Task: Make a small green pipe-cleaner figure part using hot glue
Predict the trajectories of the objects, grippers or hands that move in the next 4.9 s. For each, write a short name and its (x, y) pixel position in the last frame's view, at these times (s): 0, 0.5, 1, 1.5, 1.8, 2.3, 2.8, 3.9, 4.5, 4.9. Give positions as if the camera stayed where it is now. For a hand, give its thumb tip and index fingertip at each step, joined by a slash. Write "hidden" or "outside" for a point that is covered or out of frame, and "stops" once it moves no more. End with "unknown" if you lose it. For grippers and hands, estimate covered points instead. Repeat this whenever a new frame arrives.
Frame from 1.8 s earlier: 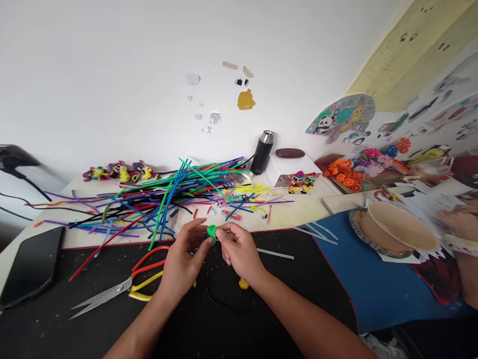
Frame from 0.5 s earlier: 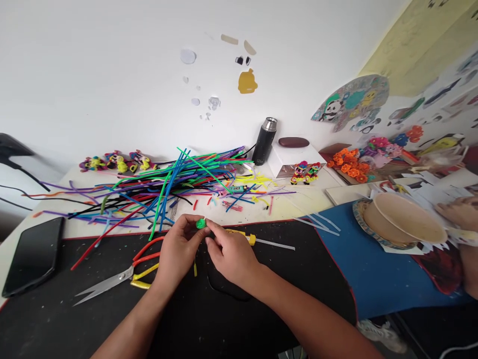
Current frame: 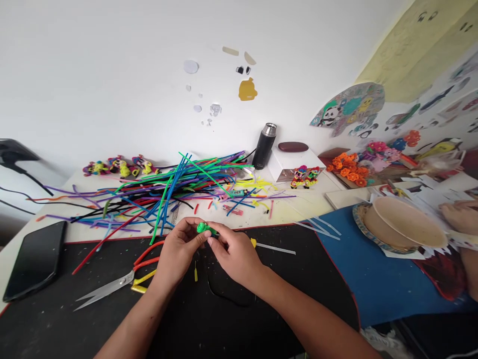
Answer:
small green and blue pipe-cleaner piece: (205, 229) (202, 228) (204, 231) (207, 229) (211, 232) (212, 233) (210, 232) (222, 241) stops
left hand: (212, 231)/(204, 225) (207, 229)/(199, 225) (210, 235)/(203, 228) (204, 232)/(205, 219) (207, 233)/(209, 228) (209, 234)/(211, 231) (211, 238)/(209, 232) (218, 243)/(222, 236) (215, 244)/(226, 231) (214, 244)/(228, 231)
right hand: (210, 239)/(206, 223) (211, 230)/(204, 229) (212, 227)/(210, 236) (213, 226)/(213, 232) (216, 229)/(216, 236) (217, 230)/(218, 237) (214, 232)/(215, 236) (223, 230)/(228, 243) stops

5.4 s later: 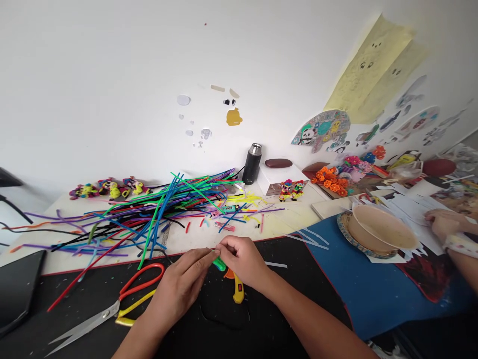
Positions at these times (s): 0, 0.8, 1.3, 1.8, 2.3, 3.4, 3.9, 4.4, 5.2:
small green and blue pipe-cleaner piece: (219, 263) (218, 264) (214, 262) (209, 261) (208, 256) (206, 258) (210, 258) (210, 252) (214, 251)
left hand: (204, 266)/(221, 252) (212, 265)/(219, 258) (217, 263)/(218, 259) (213, 258)/(212, 257) (212, 255)/(210, 255) (216, 257)/(211, 258) (214, 261)/(212, 256) (217, 254)/(212, 249) (218, 255)/(214, 250)
right hand: (217, 248)/(219, 259) (219, 247)/(222, 259) (218, 248)/(220, 261) (216, 248)/(220, 263) (217, 246)/(220, 263) (215, 255)/(208, 265) (216, 253)/(210, 262) (218, 248)/(213, 258) (221, 248)/(216, 255)

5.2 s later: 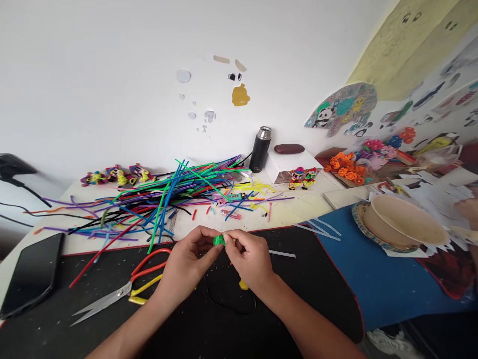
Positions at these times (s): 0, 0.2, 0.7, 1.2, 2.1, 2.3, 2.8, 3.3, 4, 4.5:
small green and blue pipe-cleaner piece: (219, 240) (216, 242) (220, 246) (220, 249) (220, 252) (219, 250) (214, 240) (211, 238) (204, 234) (206, 234)
yellow hot glue gun: (243, 284) (243, 284) (243, 284) (243, 284) (243, 284) (243, 284) (243, 284) (234, 261) (254, 259) (241, 270)
left hand: (223, 245)/(219, 239) (221, 245)/(218, 240) (218, 250)/(218, 242) (219, 252)/(217, 245) (221, 254)/(219, 247) (220, 253)/(219, 241) (213, 244)/(212, 234) (210, 242)/(210, 231) (202, 239)/(202, 228) (204, 240)/(205, 226)
right hand: (226, 237)/(221, 244) (225, 237)/(220, 242) (224, 239)/(221, 242) (222, 239)/(217, 242) (225, 242)/(223, 244) (224, 243)/(220, 246) (246, 266)/(254, 270) (238, 266)/(250, 270) (257, 247)/(262, 255) (244, 263)/(234, 264)

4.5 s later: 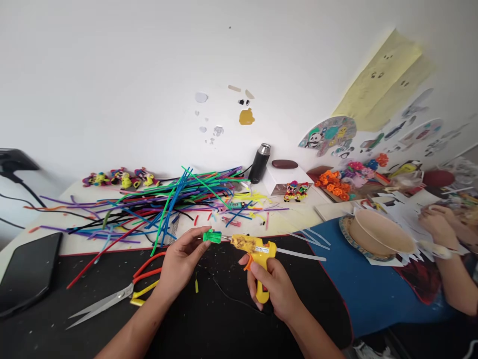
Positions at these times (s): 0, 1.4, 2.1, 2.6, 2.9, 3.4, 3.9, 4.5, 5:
yellow hot glue gun: (258, 254) (246, 244) stops
right hand: (249, 261)/(237, 265) (236, 254)/(248, 281) (234, 256)/(249, 281) (235, 257)/(248, 281) stops

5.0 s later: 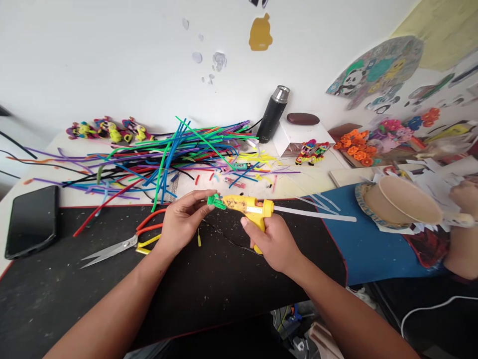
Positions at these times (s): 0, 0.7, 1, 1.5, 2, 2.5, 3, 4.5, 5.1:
right hand: (242, 220)/(254, 243) (239, 218)/(254, 240) (241, 218)/(253, 241) (241, 218)/(250, 237) (240, 218)/(249, 236) (242, 219)/(252, 240) (241, 220)/(250, 239) (250, 217)/(262, 238) (238, 205)/(238, 207)

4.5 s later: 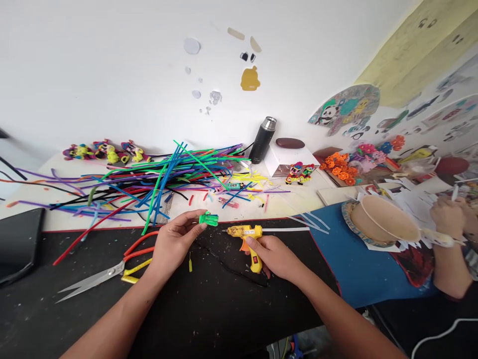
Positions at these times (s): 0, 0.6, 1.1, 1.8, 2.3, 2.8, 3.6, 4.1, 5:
small green and blue pipe-cleaner piece: (208, 219) (214, 224) (216, 227) (214, 226) (213, 227) (212, 228) (212, 228) (217, 224) (215, 228)
left hand: (209, 224)/(206, 213) (214, 229)/(211, 219) (217, 232)/(215, 224) (215, 231)/(213, 221) (216, 231)/(212, 220) (217, 229)/(213, 224) (215, 228)/(211, 229) (217, 233)/(214, 222) (218, 236)/(215, 224)
right hand: (243, 238)/(255, 260) (231, 227)/(231, 228) (220, 229)/(215, 222) (219, 235)/(213, 224) (218, 237)/(212, 225) (216, 241)/(212, 225) (215, 232)/(209, 225) (220, 229)/(219, 225) (216, 233)/(217, 229)

